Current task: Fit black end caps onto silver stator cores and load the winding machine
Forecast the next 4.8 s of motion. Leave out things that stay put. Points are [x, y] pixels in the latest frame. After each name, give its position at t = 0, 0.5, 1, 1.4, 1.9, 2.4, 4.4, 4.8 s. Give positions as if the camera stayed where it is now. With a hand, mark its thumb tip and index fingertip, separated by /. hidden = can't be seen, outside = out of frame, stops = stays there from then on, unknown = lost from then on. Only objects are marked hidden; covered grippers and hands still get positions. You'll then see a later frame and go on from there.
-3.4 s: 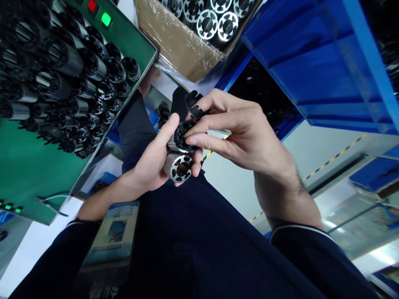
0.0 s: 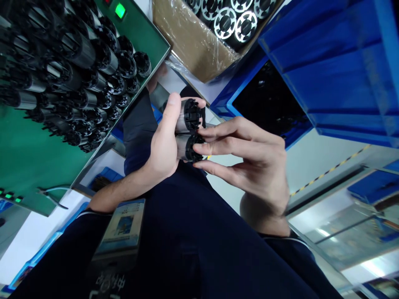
silver stator core: [183, 117] [177, 112] [76, 137] [56, 110] [58, 105] hidden hidden hidden
black plastic end cap: [193, 115] [188, 111] [65, 142] hidden hidden hidden hidden hidden
silver stator core: hidden hidden hidden hidden hidden hidden [147, 119] [133, 135]
silver stator core: hidden hidden hidden hidden hidden hidden [152, 152] [139, 165]
black pronged end cap: hidden hidden hidden hidden hidden hidden [176, 88] [132, 136]
black pronged end cap: hidden hidden hidden hidden hidden hidden [202, 129] [151, 160]
left hand: [176, 79]/[201, 106] [172, 79]/[193, 99] [98, 137]/[72, 122] [71, 106]/[51, 97] [74, 103]/[52, 94] [125, 48]/outside [135, 114]/[169, 112] [104, 121]/[158, 106]

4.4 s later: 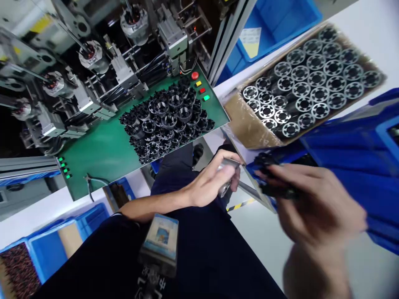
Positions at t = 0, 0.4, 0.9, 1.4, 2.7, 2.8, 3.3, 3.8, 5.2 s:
silver stator core: [229, 166] [219, 172] [230, 175] [232, 175] [223, 167] [222, 167] [222, 162] [227, 155] [232, 160]
silver stator core: [224, 188] [217, 193] [229, 194] [230, 193] [222, 190] [221, 190] [223, 182] [231, 177] [229, 180]
black pronged end cap: [265, 162] [234, 177] [246, 182] [246, 180] [236, 170] [233, 169] [227, 164] [233, 155] [239, 161]
black pronged end cap: [279, 190] [243, 195] [249, 204] [250, 200] [252, 196] [253, 197] [271, 196] [259, 181] [238, 184]
left hand: [238, 166]/[240, 166] [217, 162]/[237, 161] [230, 177]/[245, 168] [232, 177]/[249, 170] [229, 157]/[235, 164] [229, 156]/[236, 158] [234, 151]/[237, 158] [220, 131]/[237, 152] [237, 138]/[243, 158]
right hand: [279, 187]/[290, 166] [233, 192]/[239, 172] [231, 196]/[250, 174] [233, 193]/[249, 173] [230, 181]/[231, 170] [229, 182]/[228, 171] [249, 177]/[240, 166] [245, 188]/[263, 174] [228, 197]/[247, 176]

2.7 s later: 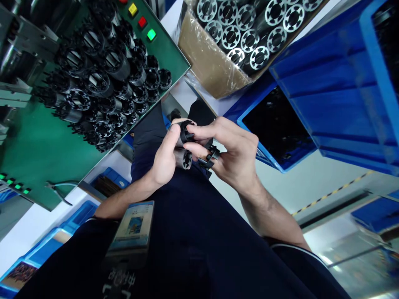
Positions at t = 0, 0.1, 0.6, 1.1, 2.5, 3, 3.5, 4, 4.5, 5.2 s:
silver stator core: [179, 131] [177, 131] [171, 126] [171, 115] [180, 120] [176, 118] [147, 126] [180, 144] [176, 137] [173, 137]
silver stator core: [183, 159] [181, 159] [178, 150] [182, 142] [181, 147] [177, 145] [174, 160] [180, 156] [175, 153] [172, 153]
black pronged end cap: [188, 131] [185, 131] [178, 127] [178, 113] [189, 119] [184, 117] hidden hidden hidden hidden
black pronged end cap: [209, 158] [211, 158] [228, 152] [210, 138] [192, 148] [187, 144] hidden hidden hidden hidden
left hand: [178, 117]/[194, 123] [177, 116]/[193, 116] [177, 105]/[190, 115] [143, 79]/[185, 106] [171, 84]/[195, 113] [175, 90]/[189, 110] [150, 107]/[173, 105] [176, 136]/[188, 142] [169, 129]/[185, 135] [167, 125]/[181, 134]
right hand: [185, 147]/[183, 133] [185, 148]/[180, 136] [203, 136]/[192, 125] [198, 152]/[211, 128] [187, 166]/[197, 136] [181, 159]/[184, 133] [173, 167]/[175, 148] [284, 147]/[287, 139] [277, 155]/[277, 145] [286, 151]/[290, 138]

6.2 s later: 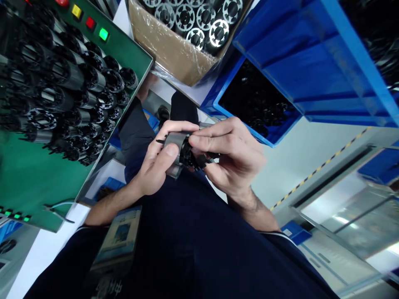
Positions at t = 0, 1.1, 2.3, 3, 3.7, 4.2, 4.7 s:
silver stator core: [175, 147] [152, 119] [126, 170] [82, 170] [82, 163] [68, 161] [77, 137]
silver stator core: [174, 169] [159, 148] hidden [52, 142] [54, 142] [54, 140] hidden
black plastic end cap: [187, 150] [161, 117] [123, 178] [80, 170] [78, 162] [66, 159] [75, 135]
black plastic end cap: [203, 159] [173, 147] hidden hidden hidden hidden hidden
left hand: [175, 147]/[198, 133] [136, 99]/[166, 103] [136, 183]/[134, 166] [92, 171]/[64, 154] [89, 167]/[71, 148] [78, 157]/[58, 152] [89, 135]/[68, 129]
right hand: [184, 155]/[182, 144] [174, 164]/[172, 140] [114, 185]/[78, 152] [49, 148]/[50, 140] [51, 146]/[63, 142] [47, 144]/[47, 138] [148, 146]/[146, 144]

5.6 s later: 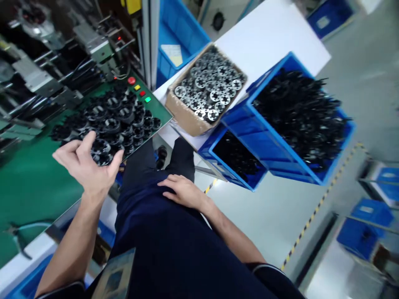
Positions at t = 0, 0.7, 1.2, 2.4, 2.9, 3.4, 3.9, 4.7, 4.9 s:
silver stator core: hidden hidden [207, 120] [200, 144] [189, 148] [190, 151] [171, 144] [178, 144] [179, 144]
silver stator core: hidden hidden [206, 135] [201, 162] [190, 166] [184, 164] stops
black pronged end cap: hidden hidden hidden [211, 144] [200, 148] [199, 151] [177, 144] [185, 143] [186, 143]
black pronged end cap: hidden hidden hidden [223, 164] [210, 168] [207, 172] [199, 169] [191, 162] [190, 163]
left hand: [125, 153]/[95, 128] [218, 111]/[215, 109] [213, 131]/[207, 124] [199, 128]/[211, 138] [188, 137]/[202, 134] [193, 152]/[204, 145] [175, 130]/[180, 138] unknown
right hand: [163, 194]/[157, 187] [297, 123]/[296, 118] [275, 82]/[268, 79] [200, 158]/[206, 150] [195, 162]/[197, 157] [188, 168]/[196, 159] [196, 165]/[199, 158] [187, 176]/[189, 159] [184, 178]/[188, 157]

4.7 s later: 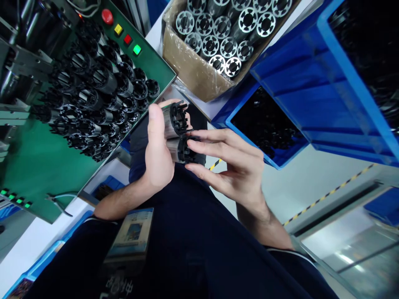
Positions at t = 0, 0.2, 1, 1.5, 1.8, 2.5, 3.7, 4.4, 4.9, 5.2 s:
silver stator core: [168, 123] [170, 122] [181, 148] [174, 140] [190, 140] [197, 147] [180, 133] [166, 128] [159, 121] [183, 145]
silver stator core: [174, 151] [175, 151] [179, 165] [173, 156] [189, 160] [196, 174] [185, 158] [173, 154] [168, 147] hidden
black plastic end cap: hidden hidden hidden hidden [261, 122] [213, 151] [187, 132] [173, 126] [166, 119] [172, 153]
black plastic end cap: hidden hidden hidden hidden hidden [225, 158] [196, 158] [184, 156] [176, 147] hidden
right hand: [183, 168]/[182, 148] [179, 170]/[181, 145] [229, 120]/[226, 121] [252, 110]/[253, 111] [251, 126]/[254, 129] [196, 175]/[215, 143] [186, 172]/[200, 147] [184, 176]/[188, 146] [183, 172]/[176, 145] [174, 171]/[170, 124]

